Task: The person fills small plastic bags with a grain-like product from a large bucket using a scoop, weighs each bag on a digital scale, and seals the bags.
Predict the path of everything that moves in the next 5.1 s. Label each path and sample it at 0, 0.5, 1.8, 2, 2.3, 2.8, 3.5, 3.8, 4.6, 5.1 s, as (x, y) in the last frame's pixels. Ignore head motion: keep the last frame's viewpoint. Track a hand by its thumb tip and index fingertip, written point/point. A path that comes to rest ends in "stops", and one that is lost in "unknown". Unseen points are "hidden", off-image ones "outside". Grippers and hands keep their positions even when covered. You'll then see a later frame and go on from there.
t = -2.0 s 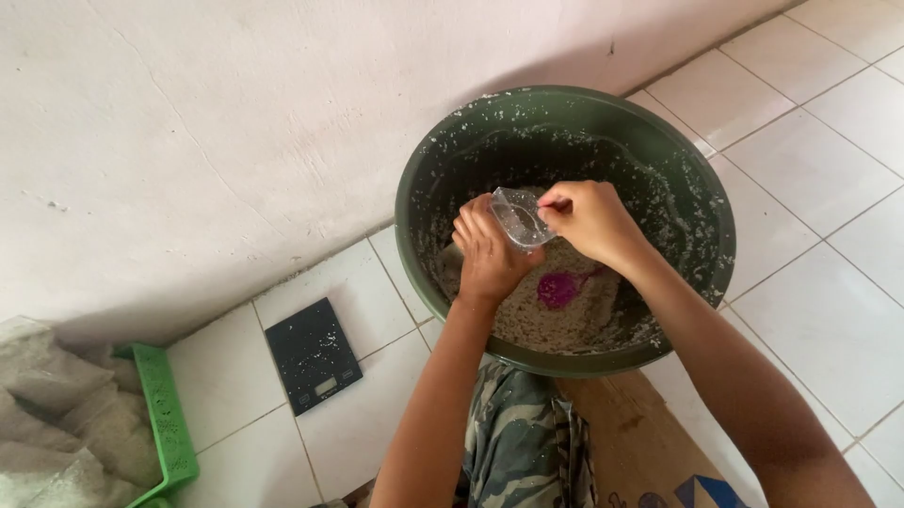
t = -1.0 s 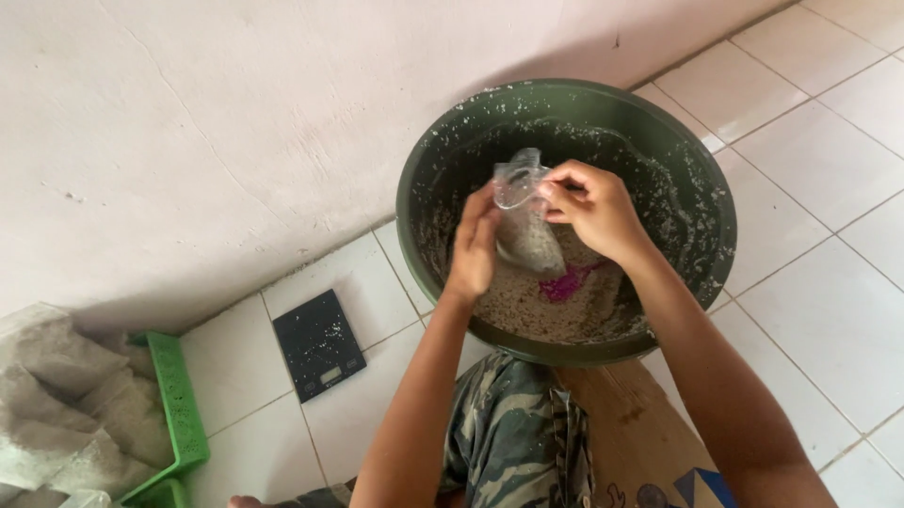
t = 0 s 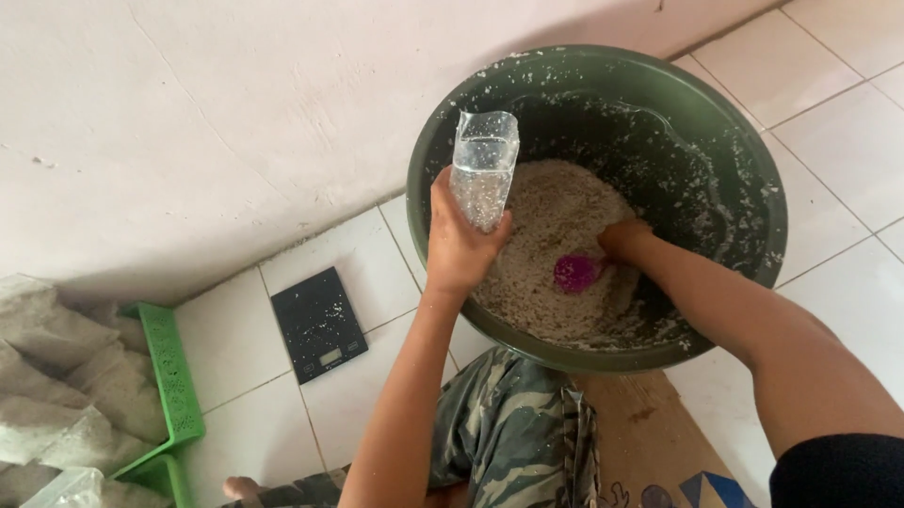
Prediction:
clear plastic zip bag: (483, 172) (484, 172) (506, 180) (512, 184) (528, 194) (538, 201) (508, 194) (511, 189) (506, 185) (511, 198)
pink plastic scoop: (576, 272) (573, 272) (564, 255) (561, 250) (613, 215) (570, 182) (557, 138) (597, 238) (571, 296) (571, 296)
left hand: (508, 216)/(453, 168) (501, 214)/(453, 168) (516, 232)/(471, 171) (518, 233)/(477, 178) (521, 252)/(489, 182) (529, 257)/(497, 183) (517, 239)/(470, 179) (516, 237)/(470, 174) (511, 233)/(462, 174) (465, 197)/(476, 175)
right hand: (600, 263)/(609, 246) (606, 256)/(608, 253) (567, 238)/(582, 250) (586, 241)/(608, 261) (652, 199)/(673, 221) (617, 149)/(618, 159) (632, 126)/(640, 158) (637, 213)/(639, 223) (581, 211)/(576, 194) (551, 181)/(553, 173)

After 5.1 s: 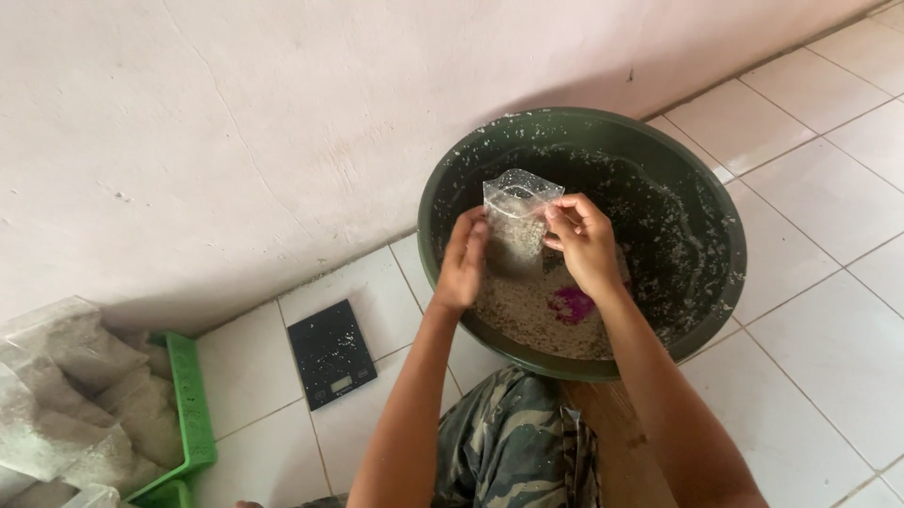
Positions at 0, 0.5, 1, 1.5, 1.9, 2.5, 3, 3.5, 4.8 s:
clear plastic zip bag: (517, 226) (506, 244) (510, 249) (523, 211) (503, 202) (501, 201) (510, 200) (526, 221) (527, 224)
pink plastic scoop: (572, 303) (572, 303) (572, 303) (572, 303) (581, 298) (574, 290) (584, 259) (595, 221) (638, 118)
left hand: (479, 223)/(488, 207) (482, 220)/(488, 220) (479, 224)/(487, 227) (540, 266)/(513, 205) (534, 254)/(480, 199) (523, 248)/(475, 204) (525, 252)/(489, 206) (526, 268)/(508, 207) (532, 268)/(511, 208)
right hand: (550, 212)/(552, 206) (523, 232)/(524, 226) (529, 231)/(533, 226) (563, 186)/(562, 189) (589, 276)/(593, 273) (595, 266)/(593, 265) (559, 234)/(564, 235) (631, 208)/(623, 213) (692, 112)/(695, 100)

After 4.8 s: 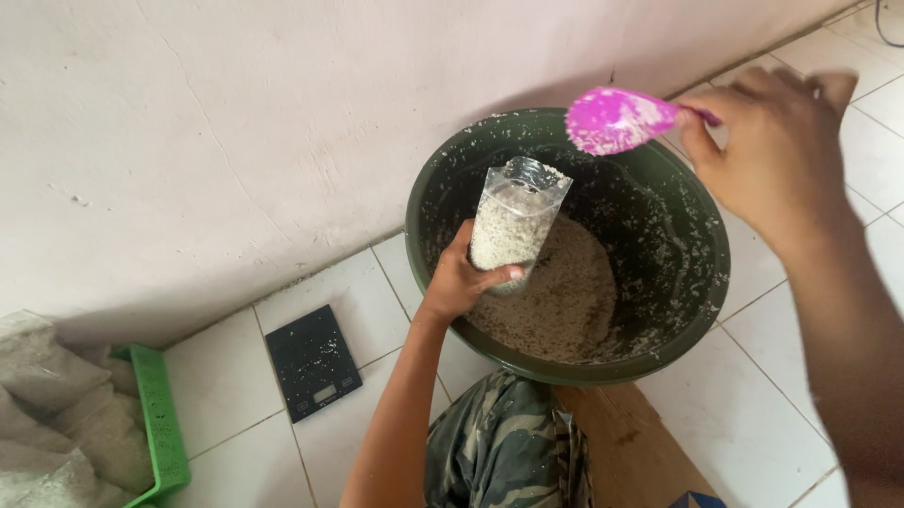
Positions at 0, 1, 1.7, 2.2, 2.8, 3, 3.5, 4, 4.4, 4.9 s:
clear plastic zip bag: (514, 226) (519, 218) (540, 245) (567, 253) (384, 295) (301, 347) (290, 357) (286, 350) stops
pink plastic scoop: (621, 120) (559, 307) stops
left hand: (520, 271)/(496, 210) (529, 265)/(495, 218) (501, 230)/(514, 207) (549, 224)/(555, 224) (320, 276)/(324, 271) (243, 336)/(251, 336) (256, 359)/(259, 359) (258, 357)/(257, 352) stops
right hand: (678, 115)/(681, 104) (601, 167)/(593, 155) (575, 198)/(566, 199) (582, 217)/(577, 217) (425, 228)/(429, 223) (341, 293)/(331, 292) (309, 329)/(303, 326) (302, 334)/(303, 319) (307, 332)/(306, 317) (314, 330)/(311, 314)

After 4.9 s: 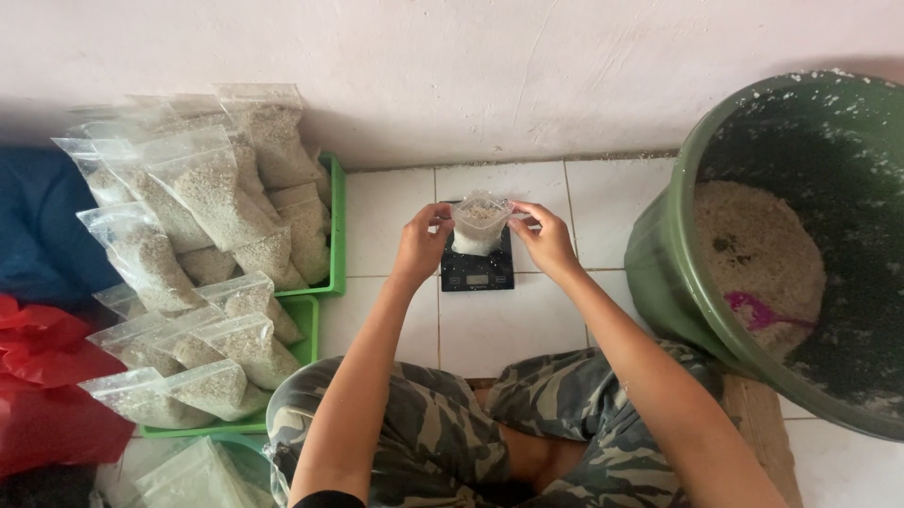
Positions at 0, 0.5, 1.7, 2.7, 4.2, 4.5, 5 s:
clear plastic zip bag: (479, 226) (493, 231) (804, 188) (822, 210) (814, 203) (814, 206) (814, 211)
pink plastic scoop: (756, 310) (756, 310) (719, 309) outside (897, 211) outside (857, 195)
left hand: (451, 222)/(449, 209) (463, 219)/(461, 217) (799, 244)/(747, 160) (784, 266)/(770, 179) (785, 260)/(757, 176) (782, 264)/(754, 179) (778, 267)/(756, 180)
right hand: (508, 219)/(510, 202) (525, 225)/(525, 222) (742, 323)/(740, 305) outside outside outside outside

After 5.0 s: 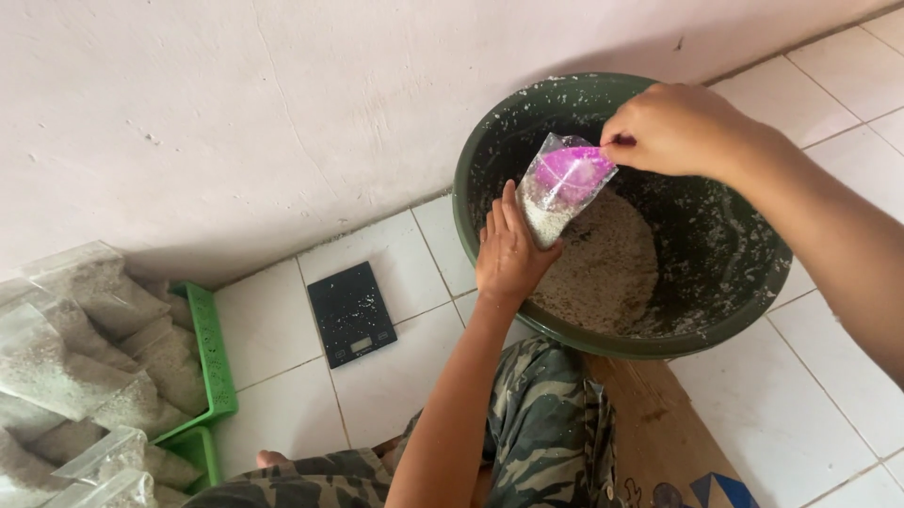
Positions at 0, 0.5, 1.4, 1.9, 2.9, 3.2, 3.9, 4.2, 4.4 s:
clear plastic zip bag: (561, 190) (561, 188) (557, 182) (552, 182) (348, 287) (322, 305) (332, 301) stops
pink plastic scoop: (576, 169) (621, 126) (600, 281) stops
left hand: (563, 242)/(509, 182) (563, 239)/(508, 181) (563, 236)/(503, 178) (565, 234)/(514, 180) (286, 269)/(286, 264) (283, 301)/(285, 298) (305, 307)/(305, 301) stops
right hand: (610, 151)/(605, 158) (666, 121)/(659, 114) (618, 220)/(601, 201) (592, 175)/(592, 171) (386, 236)/(387, 231) (350, 276)/(350, 272) (353, 287)/(349, 273) (360, 289)/(355, 272) (364, 287)/(358, 271)

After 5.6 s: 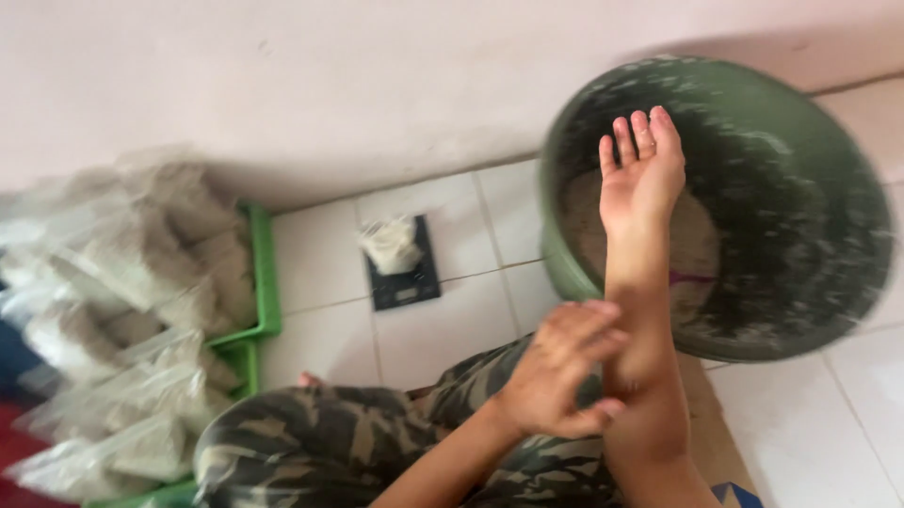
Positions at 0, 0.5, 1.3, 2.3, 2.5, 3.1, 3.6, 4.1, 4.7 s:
clear plastic zip bag: (391, 246) (391, 246) (391, 246) (395, 247) (399, 250) (589, 270) (679, 283) (692, 288) (686, 284)
left hand: (618, 406)/(620, 340) (678, 161)/(685, 138) (673, 165)/(676, 179) (375, 244)/(376, 241) (372, 242)/(376, 243) (555, 227)/(548, 224) (664, 246)/(632, 231) (694, 261)/(657, 239) (667, 241)/(647, 220)
right hand: (660, 116)/(655, 111) (736, 158)/(715, 153) (841, 124)/(828, 94) (411, 230)/(410, 224) (430, 230)/(429, 225) (646, 214)/(648, 207) (674, 243)/(719, 226) (695, 247)/(740, 237) (698, 234)/(733, 219)

